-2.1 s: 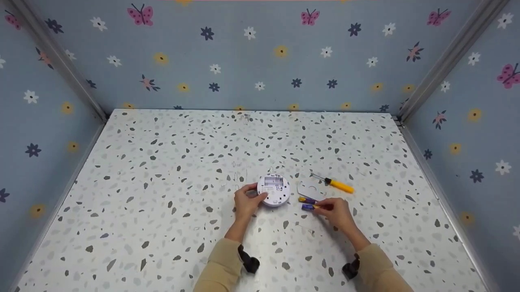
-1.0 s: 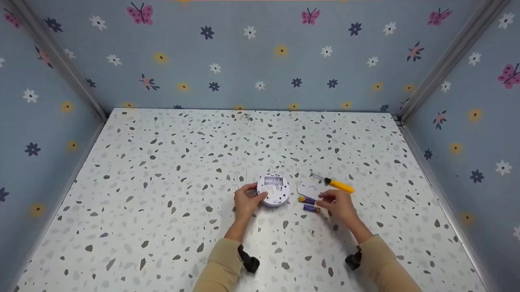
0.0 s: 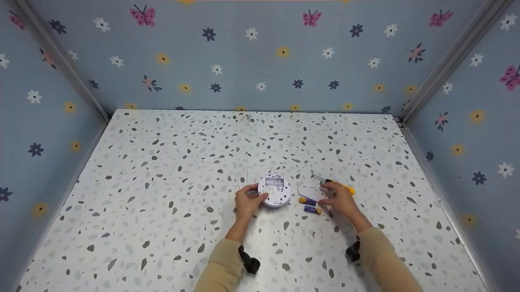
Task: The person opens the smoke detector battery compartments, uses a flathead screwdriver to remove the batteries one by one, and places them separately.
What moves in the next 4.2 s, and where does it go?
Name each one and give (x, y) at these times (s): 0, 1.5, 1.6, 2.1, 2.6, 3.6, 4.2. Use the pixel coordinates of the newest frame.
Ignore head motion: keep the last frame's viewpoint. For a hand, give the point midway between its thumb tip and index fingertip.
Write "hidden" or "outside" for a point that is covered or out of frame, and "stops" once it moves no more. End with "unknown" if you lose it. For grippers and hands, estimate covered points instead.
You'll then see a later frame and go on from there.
white plastic cover plate: (311, 191) (315, 190) (315, 190) (312, 189) (309, 189) (303, 188) (300, 188)
right hand: (314, 189) (315, 191) (315, 191) (313, 191) (310, 191) (304, 192) (301, 191)

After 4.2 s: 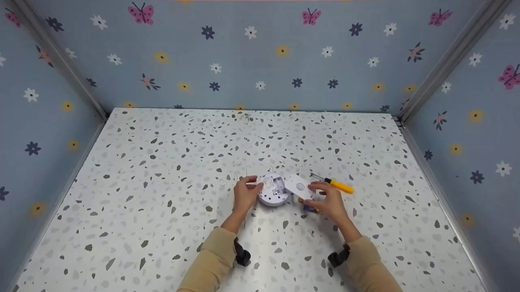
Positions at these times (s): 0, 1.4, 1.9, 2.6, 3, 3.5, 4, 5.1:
white plastic cover plate: (299, 187) (285, 185) (278, 186) (274, 187) stops
right hand: (300, 190) (288, 187) (280, 186) (276, 187) (276, 188) (275, 186) (276, 178) (278, 176)

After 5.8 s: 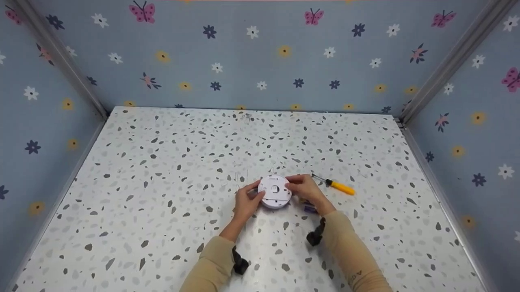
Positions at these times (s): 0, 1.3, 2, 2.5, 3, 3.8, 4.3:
left hand: (257, 182) (256, 179) (257, 181) (257, 183) (262, 186) (263, 192) (263, 193)
right hand: (279, 178) (281, 174) (282, 178) (281, 181) (283, 185) (282, 189) (280, 190)

